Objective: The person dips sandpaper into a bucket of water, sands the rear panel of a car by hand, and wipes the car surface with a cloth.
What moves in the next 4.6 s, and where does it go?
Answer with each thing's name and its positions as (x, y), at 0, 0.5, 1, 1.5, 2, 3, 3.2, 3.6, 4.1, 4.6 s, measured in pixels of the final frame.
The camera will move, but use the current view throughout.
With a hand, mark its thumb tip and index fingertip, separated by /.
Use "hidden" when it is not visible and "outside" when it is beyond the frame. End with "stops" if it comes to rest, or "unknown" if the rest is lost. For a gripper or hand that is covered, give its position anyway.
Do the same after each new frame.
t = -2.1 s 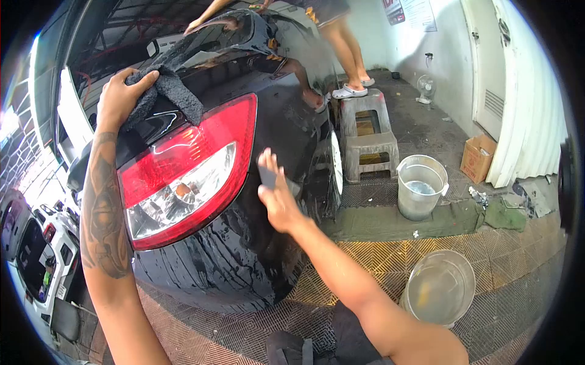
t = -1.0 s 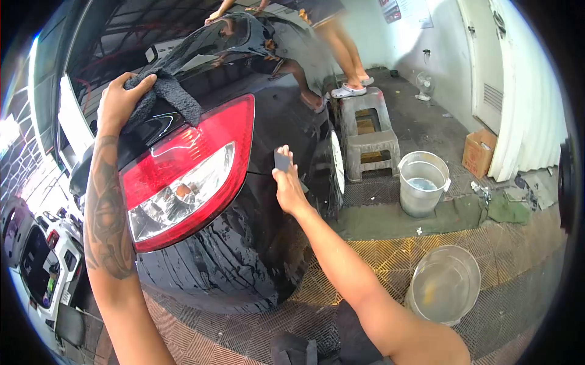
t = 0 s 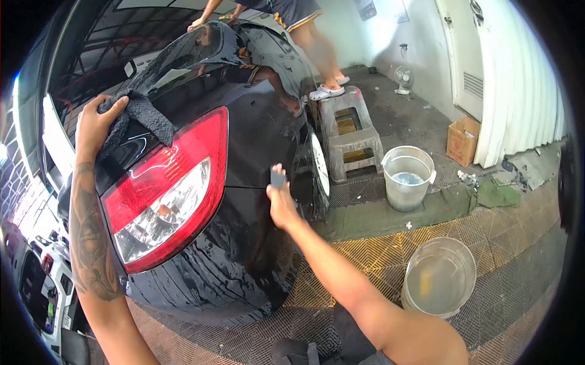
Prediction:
dark gray microfiber cloth: (137, 113) (130, 120) (189, 107) (122, 107) (123, 109) (122, 109) (123, 107) (123, 107) (124, 111) (125, 105)
small gray sandpaper piece: (277, 180) (265, 170) (270, 150) (266, 171) (286, 151) (298, 169) (295, 188) (298, 179) (293, 191) (301, 165)
left hand: (125, 98)/(112, 100) (202, 130)/(176, 93) (233, 133)/(231, 116) (110, 98)/(97, 91) (110, 97)/(97, 90) (108, 98)/(97, 93) (109, 98)/(97, 93) (110, 98)/(98, 94) (111, 98)/(99, 93) (115, 102)/(97, 100)
right hand: (271, 187)/(277, 167) (260, 180)/(262, 160) (262, 167)/(263, 153) (263, 173)/(267, 150) (277, 162)/(280, 146) (289, 176)/(291, 169) (291, 181)/(289, 184) (289, 190)/(290, 179) (284, 194)/(287, 183) (295, 172)/(288, 175)

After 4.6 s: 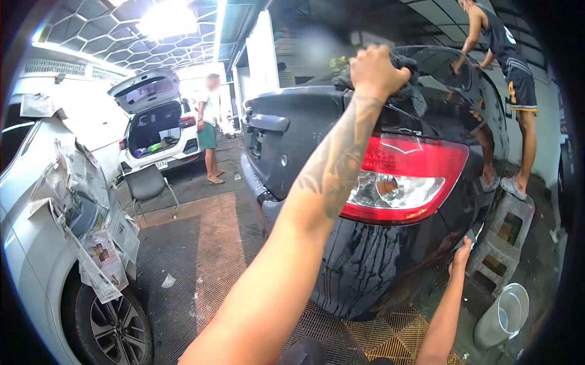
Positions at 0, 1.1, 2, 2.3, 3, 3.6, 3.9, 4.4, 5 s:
dark gray microfiber cloth: (409, 82) (408, 83) (414, 94) (416, 94) (418, 93) (417, 89) (417, 89) (418, 95) (417, 108)
small gray sandpaper piece: (470, 237) (473, 231) (469, 238) (471, 237) (472, 233) (480, 221) (480, 221) (470, 228) (473, 221)
left hand: (404, 73)/(383, 56) (417, 100)/(393, 68) (407, 82)/(392, 68) (407, 81)/(393, 68) (407, 80)/(393, 67) (407, 80)/(392, 68) (407, 80)/(392, 67) (412, 84)/(393, 68) (406, 82)/(393, 66)
right hand: (463, 238)/(455, 236) (470, 227)/(464, 227) (469, 234)/(464, 230) (469, 234)/(464, 230) (470, 229)/(466, 224) (475, 220)/(468, 217) (475, 220)/(468, 216) (465, 225)/(460, 222) (464, 225)/(471, 213)

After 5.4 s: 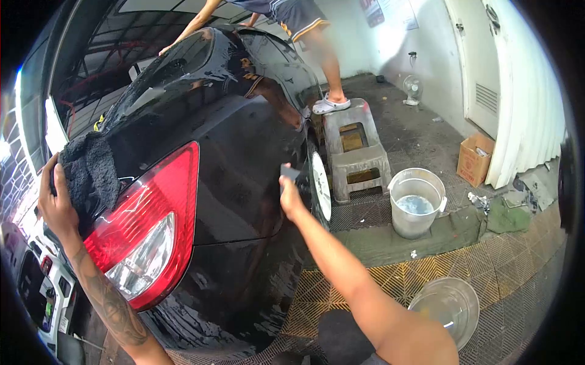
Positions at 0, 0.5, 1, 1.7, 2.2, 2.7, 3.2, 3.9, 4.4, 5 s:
dark gray microfiber cloth: (90, 173) (86, 176) (88, 181) (84, 164) (81, 161) (114, 130) (104, 140) stops
small gray sandpaper piece: (290, 172) (295, 174) (291, 189) (296, 177) (300, 175) (301, 177) (297, 204) (303, 175) (300, 204) (304, 186)
left hand: (56, 166)/(55, 156) (54, 167)/(53, 157) (62, 177)/(62, 159) (60, 166)/(54, 160) (68, 168)/(55, 158) (112, 135)/(95, 124) (68, 149)/(62, 148) (71, 156)/(64, 160) (68, 155)/(65, 164) (68, 156)/(66, 166)
right hand: (280, 182)/(279, 175) (287, 175)/(283, 173) (288, 194)/(285, 190) (294, 175)/(284, 174) (297, 176)/(288, 175) (294, 179)/(287, 181) (291, 197)/(282, 196) (297, 177)/(289, 179) (296, 200)/(287, 197) (297, 193)/(288, 193)

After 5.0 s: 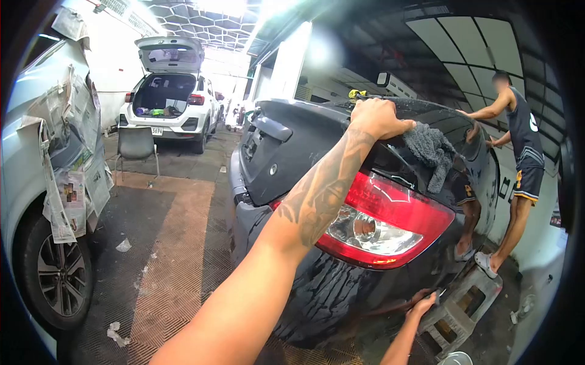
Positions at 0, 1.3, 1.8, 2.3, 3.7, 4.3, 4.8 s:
small gray sandpaper piece: (438, 296) (428, 286) (442, 278) (414, 302) (429, 296) (422, 298) (415, 306)
right hand: (432, 295)/(425, 289) (431, 278)/(435, 274) (431, 276)/(434, 273) (404, 304)/(421, 287) (415, 300)/(419, 294) (407, 303)/(412, 297) (404, 306)/(412, 298)

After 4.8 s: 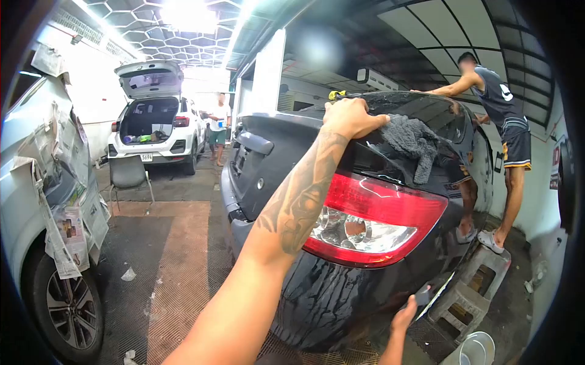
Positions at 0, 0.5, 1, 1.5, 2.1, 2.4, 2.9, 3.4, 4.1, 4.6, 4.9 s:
small gray sandpaper piece: (422, 297) (438, 284) (435, 282) (458, 264) (461, 260) (463, 258) (461, 259) (459, 264) (460, 266) (459, 270) (453, 278)
left hand: (389, 122)/(362, 115) (388, 120)/(366, 114) (377, 146)/(378, 122) (376, 145)/(376, 121) (380, 150)/(376, 121) (382, 150)/(378, 119) (382, 150)/(378, 118) (381, 149)/(376, 118) (380, 150)/(375, 120) (379, 150)/(375, 122) (379, 148)/(376, 116)
right hand: (411, 298)/(418, 288) (433, 281)/(428, 278) (429, 277)/(436, 275) (456, 256)/(452, 257) (463, 253)/(456, 253) (462, 256)/(454, 255) (463, 257)/(454, 257) (458, 262)/(454, 262) (457, 262)/(453, 257) (456, 266)/(453, 263) (451, 274)/(445, 272)

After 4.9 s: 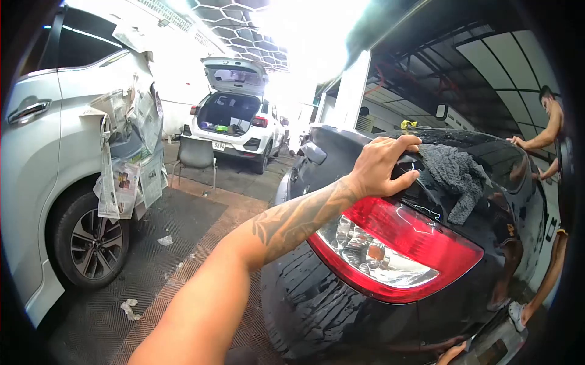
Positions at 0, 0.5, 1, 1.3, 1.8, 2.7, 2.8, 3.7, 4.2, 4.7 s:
small gray sandpaper piece: (467, 345) (445, 351) (464, 342) (462, 343) (469, 340) (430, 354) (441, 351) (430, 354) (425, 355) (422, 356)
left hand: (416, 173)/(417, 139) (412, 166)/(419, 149) (408, 165)/(412, 137) (407, 163)/(411, 136) (397, 157)/(401, 131) (398, 158)/(400, 138) (398, 158)/(401, 137) (404, 161)/(410, 137) (404, 160)/(412, 136) (407, 161)/(415, 138)
right hand: (467, 340)/(462, 336) (443, 347)/(443, 345) (462, 339)/(460, 334) (461, 342)/(460, 336) (465, 337)/(459, 336) (436, 347)/(438, 342) (437, 346)/(441, 342) (424, 351)/(421, 344) (414, 352)/(414, 349) (414, 353)/(418, 345)

